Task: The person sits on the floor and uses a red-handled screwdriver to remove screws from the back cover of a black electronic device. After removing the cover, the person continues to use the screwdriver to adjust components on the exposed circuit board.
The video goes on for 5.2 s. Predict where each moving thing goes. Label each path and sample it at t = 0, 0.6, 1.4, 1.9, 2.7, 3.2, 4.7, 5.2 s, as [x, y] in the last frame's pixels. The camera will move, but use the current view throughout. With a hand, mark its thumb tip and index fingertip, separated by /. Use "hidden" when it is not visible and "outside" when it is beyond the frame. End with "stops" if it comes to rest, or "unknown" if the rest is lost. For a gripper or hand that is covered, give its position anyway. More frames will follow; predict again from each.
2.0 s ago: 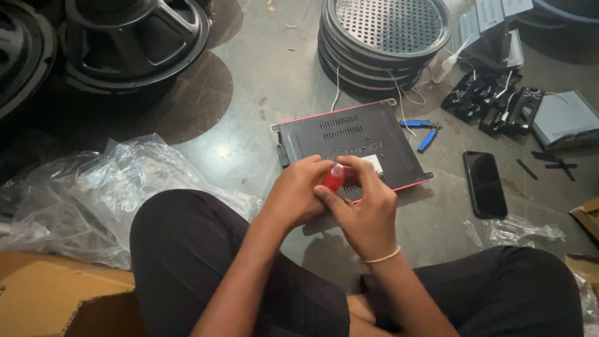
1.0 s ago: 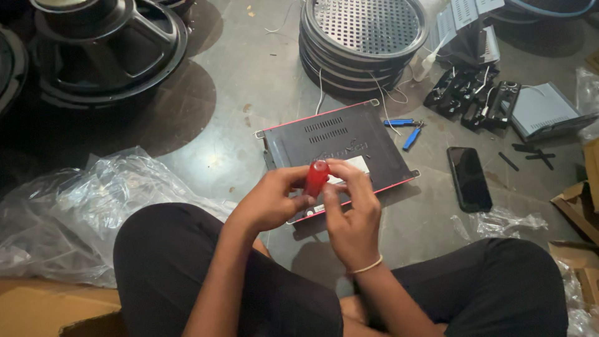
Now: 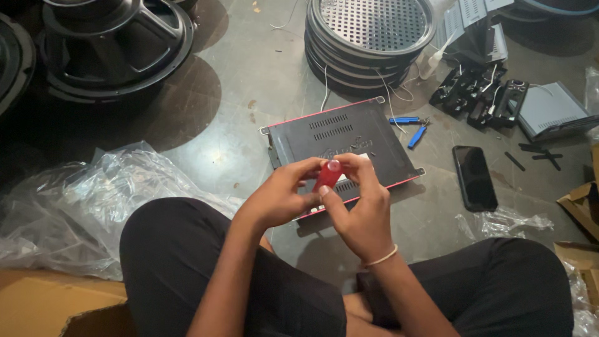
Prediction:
red-handled screwdriver: [327, 178] [320, 177] [332, 181] [317, 179] [314, 188] [324, 170] [330, 180] [326, 183]
left hand: [326, 197]/[331, 166] [327, 196]/[331, 180] [328, 202]/[330, 186] [322, 199]/[326, 184] [329, 204]/[331, 183] [329, 200]/[320, 182] [332, 201]/[336, 171] [331, 199]/[335, 183]
right hand: [321, 187]/[338, 157] [303, 197]/[337, 152] [316, 183]/[329, 164] [313, 190]/[335, 177] [322, 190]/[324, 166] [314, 183]/[328, 152] [332, 185]/[339, 159] [334, 190]/[328, 161]

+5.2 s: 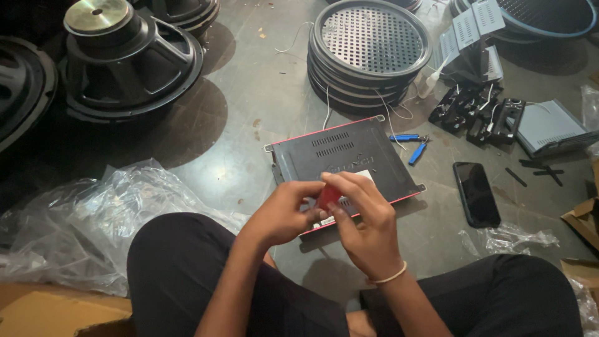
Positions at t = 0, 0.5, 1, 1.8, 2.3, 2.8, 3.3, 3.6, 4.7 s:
red-handled screwdriver: [328, 197] [324, 198] [327, 193] [332, 195] [315, 192] [328, 191] [325, 198] [326, 192] [320, 195]
left hand: [333, 213]/[336, 197] [328, 214]/[333, 196] [328, 207]/[317, 192] [329, 209]/[338, 191] [319, 211]/[331, 186] [325, 212]/[332, 190] [324, 214]/[331, 180] [327, 211]/[320, 190] [330, 216]/[329, 198]
right hand: [335, 204]/[329, 176] [334, 206]/[330, 187] [327, 200]/[340, 187] [332, 196]/[334, 179] [327, 196]/[331, 189] [328, 190]/[335, 169] [323, 196]/[323, 177] [321, 192]/[324, 170] [317, 212]/[331, 186]

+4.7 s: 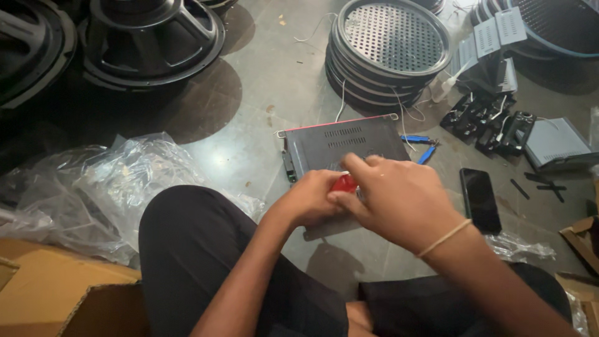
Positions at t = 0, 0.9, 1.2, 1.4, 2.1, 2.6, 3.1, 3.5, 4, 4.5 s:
red-handled screwdriver: [343, 185] [347, 184] [383, 185] [437, 191] [450, 191] [504, 200] [508, 191] [508, 192] [504, 194] [499, 195]
left hand: [350, 207]/[349, 190] [350, 208]/[345, 196] [333, 211]/[342, 188] [319, 200]/[328, 188] [350, 194]/[349, 193] [366, 151]/[369, 150] [365, 163]/[377, 160] [382, 180]/[392, 159] [368, 185]/[382, 179] [368, 175]/[375, 172]
right hand: [343, 201]/[359, 177] [342, 202]/[349, 150] [415, 185]/[416, 163] [489, 188]/[487, 173] [500, 192]/[492, 184] [541, 221]/[538, 218] [540, 217]/[537, 213] [540, 217]/[537, 213] [538, 218]/[535, 214] [531, 217]/[528, 214]

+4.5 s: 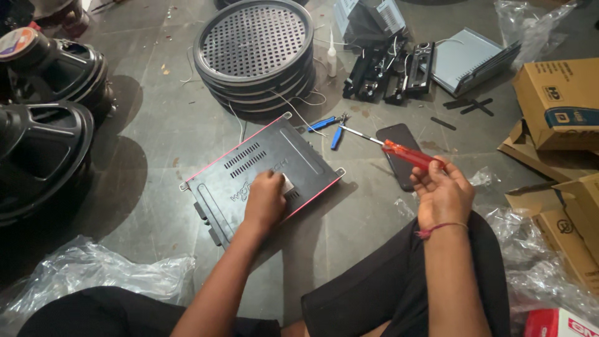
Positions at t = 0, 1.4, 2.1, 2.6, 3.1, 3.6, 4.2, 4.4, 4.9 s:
left hand: [275, 189]/[280, 184] [272, 180]/[273, 167] [278, 191]/[276, 185] [352, 208]/[358, 199] [363, 205]/[366, 192] [281, 185]/[281, 180] [366, 211]/[366, 202] [371, 208]/[374, 205] [295, 180]/[293, 181]

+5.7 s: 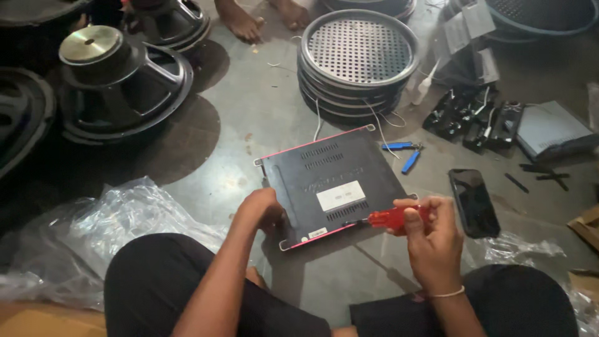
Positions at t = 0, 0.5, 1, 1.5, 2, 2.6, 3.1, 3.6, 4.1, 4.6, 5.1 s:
left hand: [274, 208]/[268, 202] [276, 194]/[274, 190] [274, 190]/[273, 196] [273, 191]/[274, 198] [277, 190]/[278, 195] [275, 190]/[280, 195] [269, 189]/[274, 195] [268, 176]/[274, 183] [263, 186]/[271, 190] [263, 185]/[271, 191] [268, 183]/[265, 195]
right hand: [409, 205]/[418, 204] [384, 218]/[399, 202] [387, 217]/[399, 207] [390, 216]/[402, 206] [390, 214]/[402, 205] [391, 214]/[402, 205] [391, 213]/[402, 203] [397, 212]/[405, 203] [405, 210]/[412, 203] [402, 209]/[410, 202] [396, 210]/[403, 205]

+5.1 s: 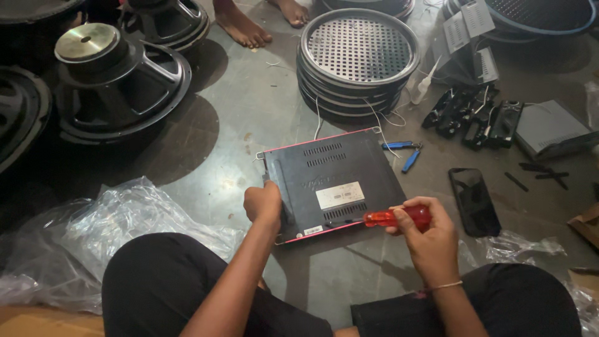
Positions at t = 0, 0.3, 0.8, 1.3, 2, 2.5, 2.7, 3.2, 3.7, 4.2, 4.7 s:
red-handled screwdriver: [382, 218] [381, 219] [416, 198] [449, 206] [419, 215] [417, 213] [418, 211] [401, 211] [295, 220] [269, 203] [272, 193]
black vented back cover: [332, 183] [332, 183] [339, 174] [242, 116] [216, 135] [208, 141] [207, 157] stops
left hand: [268, 184]/[265, 196] [264, 182]/[272, 194] [283, 157]/[290, 162] [194, 137]/[215, 131] [183, 144]/[201, 142] [176, 147]/[183, 141] [171, 168]/[164, 173] [317, 271]/[313, 271] [346, 311]/[344, 307] [349, 308]/[350, 301] [350, 303]/[353, 295]
right hand: [398, 210]/[405, 205] [399, 210]/[404, 207] [455, 198]/[452, 198] [484, 211]/[479, 215] [449, 210]/[448, 212] [446, 209]/[446, 212] [443, 213]/[446, 213] [412, 216]/[414, 211] [292, 223]/[301, 215] [263, 205]/[272, 196] [267, 194]/[278, 180]

